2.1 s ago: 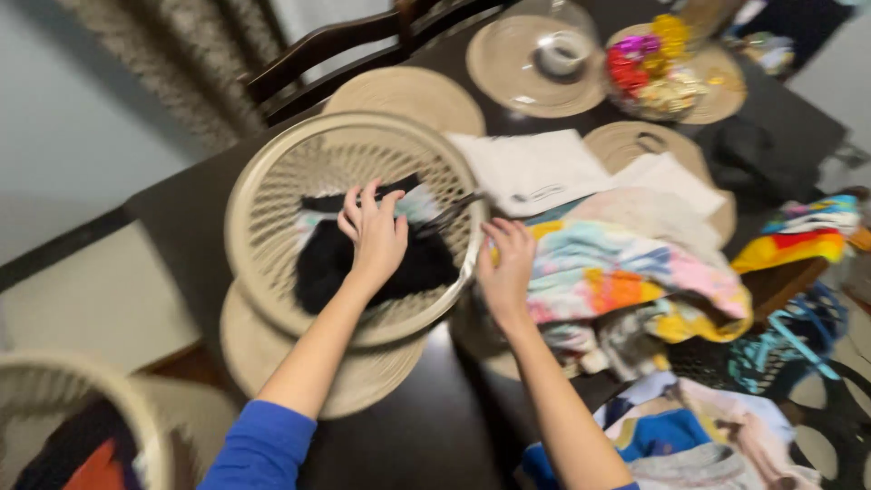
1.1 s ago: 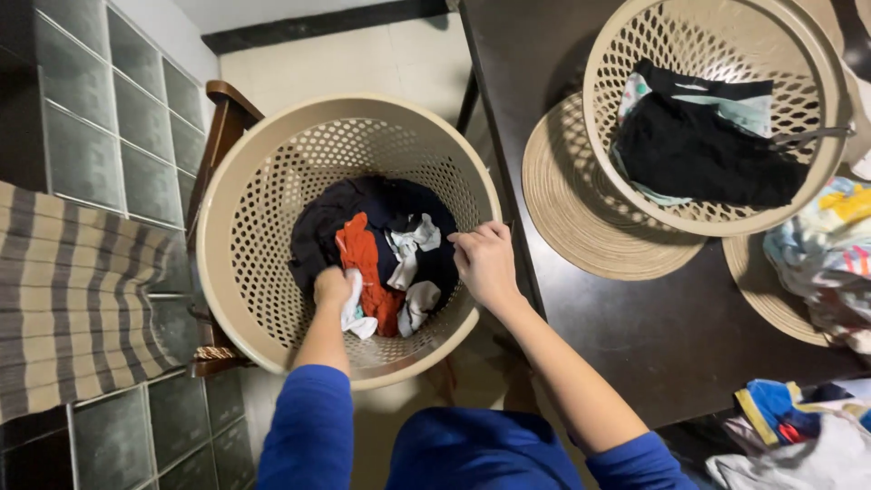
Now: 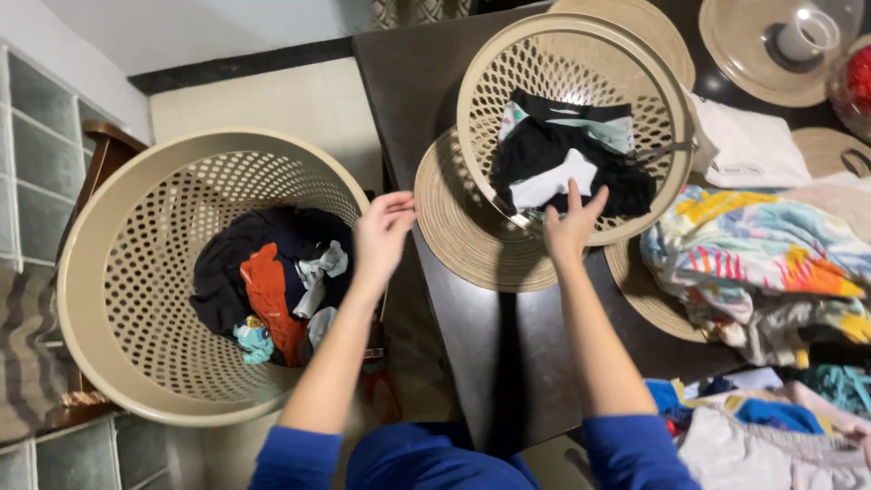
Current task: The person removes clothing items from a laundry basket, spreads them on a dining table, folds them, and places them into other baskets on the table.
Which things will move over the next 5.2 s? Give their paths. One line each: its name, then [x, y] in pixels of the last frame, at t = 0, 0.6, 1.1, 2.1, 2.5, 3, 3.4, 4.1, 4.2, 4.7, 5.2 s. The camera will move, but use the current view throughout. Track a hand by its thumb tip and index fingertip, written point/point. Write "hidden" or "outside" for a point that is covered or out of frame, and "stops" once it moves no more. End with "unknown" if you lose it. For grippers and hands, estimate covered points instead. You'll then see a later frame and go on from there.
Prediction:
white and gray sock: [321, 327] [352, 329] [357, 280] [583, 171] [583, 171] [583, 171] [583, 171] hidden hidden hidden hidden
white and gray sock with dark patch: [310, 289] [310, 289] [310, 289] [310, 289] [330, 280] [327, 275] [422, 220] [584, 175] stops
white dotted underwear with black waistband: [332, 259] [332, 259] [332, 259] [332, 259] [332, 259] [332, 259] [332, 259] [332, 259] [332, 259] [357, 252] [339, 244]
left hand: [413, 211]/[407, 195] [352, 336]/[339, 336] [341, 290]/[337, 269] [409, 193]/[417, 179] [331, 280]/[330, 269] [328, 276]/[333, 261] [397, 253]/[380, 205] [510, 173]/[516, 158] [475, 170]/[480, 163] [340, 247]/[346, 240] [339, 261]/[333, 255]
right hand: [545, 205]/[570, 178] [373, 283]/[358, 267] [422, 260]/[412, 244] [512, 208]/[509, 192] [375, 257]/[360, 251] [369, 258]/[351, 245] [433, 208]/[412, 207] [610, 196]/[615, 181] [582, 194]/[582, 179] [372, 237]/[358, 225] [353, 234]/[341, 224]

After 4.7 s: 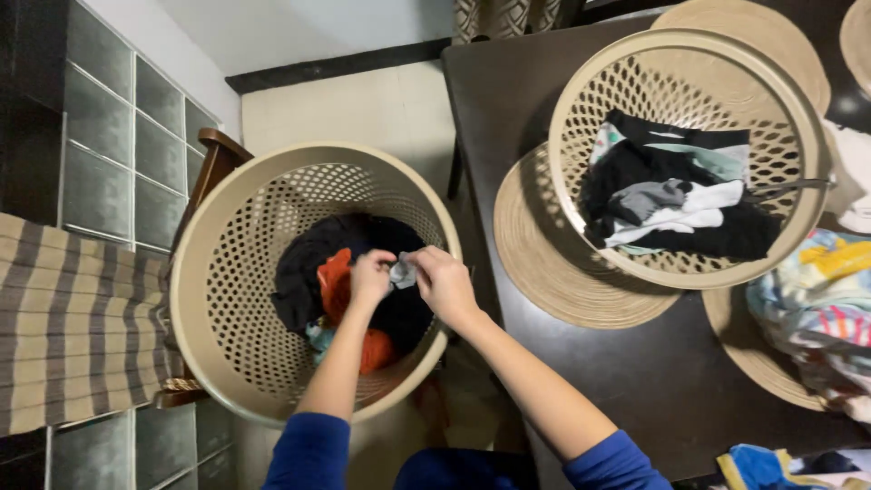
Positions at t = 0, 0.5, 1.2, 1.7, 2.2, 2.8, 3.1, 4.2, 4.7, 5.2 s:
white dotted underwear with black waistband: [401, 272] [384, 261] [405, 294] [435, 323] [448, 361] [412, 342] [413, 333] [427, 337] [506, 336] [605, 274]
left hand: [385, 265]/[392, 258] [382, 277]/[376, 272] [363, 302]/[320, 256] [413, 311]/[427, 322] [382, 319]/[395, 300] [375, 296]/[409, 301] [358, 298]/[390, 291] [412, 324]/[407, 331] [535, 343]/[530, 335] [561, 286]/[564, 254]
right hand: [421, 270]/[408, 257] [403, 267]/[392, 256] [460, 288]/[456, 258] [446, 319]/[460, 284] [527, 356]/[473, 372] [512, 322]/[502, 322] [444, 333]/[426, 318] [467, 352]/[456, 340] [562, 356]/[568, 359] [695, 326]/[698, 315]

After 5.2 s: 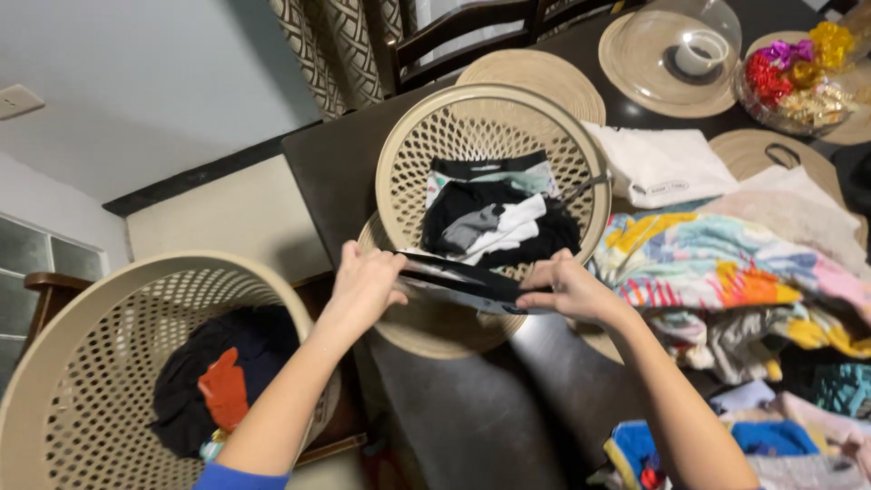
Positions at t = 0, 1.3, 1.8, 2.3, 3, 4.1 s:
white dotted underwear with black waistband: [463, 284] [517, 205] stops
turquoise cartoon underwear with navy waistband: [214, 445] [230, 432] [226, 414] [163, 373] [290, 375] [210, 402]
left hand: [410, 306]/[406, 277] [243, 402]/[236, 404] [244, 379]/[233, 381] [134, 386]/[125, 383] [285, 377]/[275, 355] [113, 351]/[99, 348]
right hand: [523, 308]/[525, 298] [261, 350]/[253, 343] [269, 343]/[262, 336] [256, 354]/[249, 326] [328, 340]/[305, 325] [279, 470]/[270, 446]

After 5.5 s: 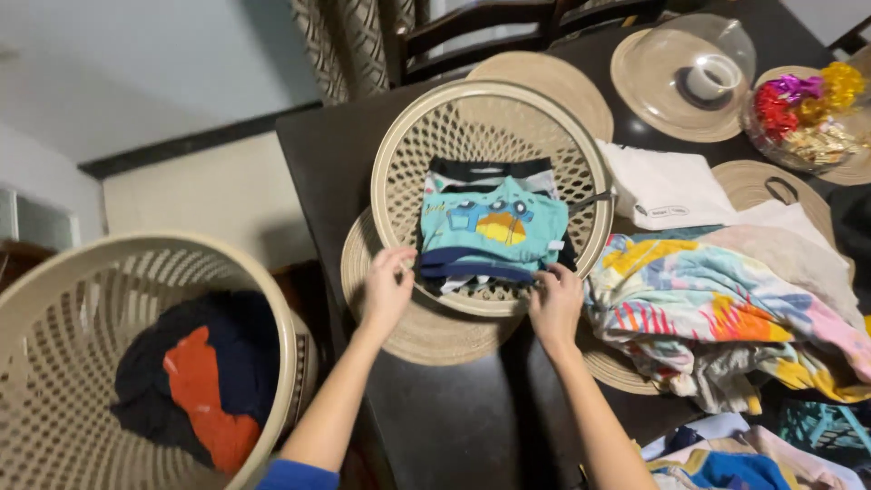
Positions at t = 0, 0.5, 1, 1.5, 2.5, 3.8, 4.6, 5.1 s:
orange and black dress: [200, 392] [200, 392] [206, 377] [131, 395] outside outside outside outside
left hand: [410, 273]/[414, 254] [205, 364]/[204, 358] [232, 373]/[235, 370] [137, 414]/[110, 363] outside outside outside outside
right hand: [532, 295]/[535, 283] [268, 342]/[252, 331] [237, 357]/[229, 356] [213, 384]/[213, 372] outside/[453, 428] outside outside outside

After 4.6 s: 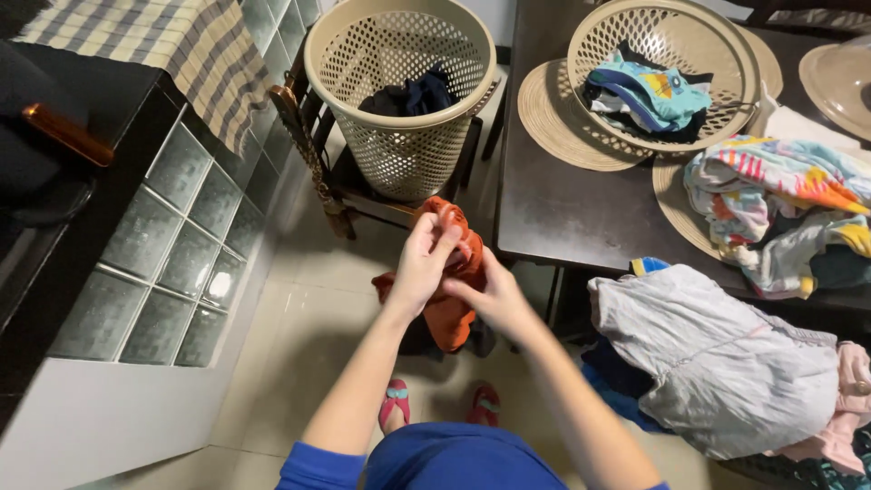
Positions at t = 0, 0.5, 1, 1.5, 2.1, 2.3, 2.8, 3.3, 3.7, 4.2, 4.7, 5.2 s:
orange and black dress: [444, 283] [423, 291] [416, 268] [471, 250] [371, 291] [401, 284] [393, 272] [420, 296] [407, 272] [420, 289] [388, 264] [386, 298]
left hand: [450, 223]/[452, 227] [338, 204]/[343, 212] [272, 245]/[256, 249] [408, 241]/[422, 224] [305, 215]/[277, 207] [369, 281]/[346, 254] [356, 232]/[373, 228] [394, 304]/[378, 284] [399, 199]/[416, 184] [422, 271]/[395, 234] [373, 245]/[370, 236] [366, 260]/[356, 249]
right hand: [462, 293]/[462, 250] [506, 237]/[496, 238] [535, 180]/[527, 176] [555, 170]/[541, 160] [419, 260]/[404, 251] [420, 224]/[401, 210] [451, 245]/[464, 183] [453, 216]/[436, 218] [417, 295]/[410, 261] [456, 237]/[437, 237] [421, 245]/[435, 204] [443, 206]/[436, 217]

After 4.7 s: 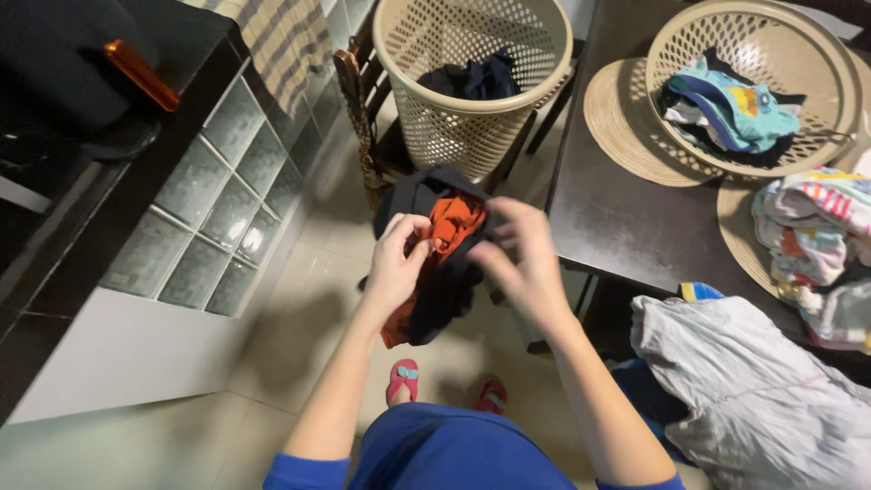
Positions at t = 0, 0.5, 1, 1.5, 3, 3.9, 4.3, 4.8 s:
orange and black dress: [435, 259] [426, 291] [480, 284] [499, 282] [670, 426] [706, 426] stops
left hand: [428, 241]/[427, 232] [415, 252]/[407, 240] [465, 292]/[468, 279] [378, 233]/[381, 213] [776, 384]/[816, 349] [657, 322]/[653, 291] [534, 190]/[535, 178] [449, 86]/[454, 79]
right hand: [481, 252]/[502, 211] [506, 211]/[496, 222] [587, 230]/[567, 219] [759, 260]/[727, 235] outside [720, 364]/[741, 355] [576, 228]/[582, 216] [513, 110]/[513, 100]

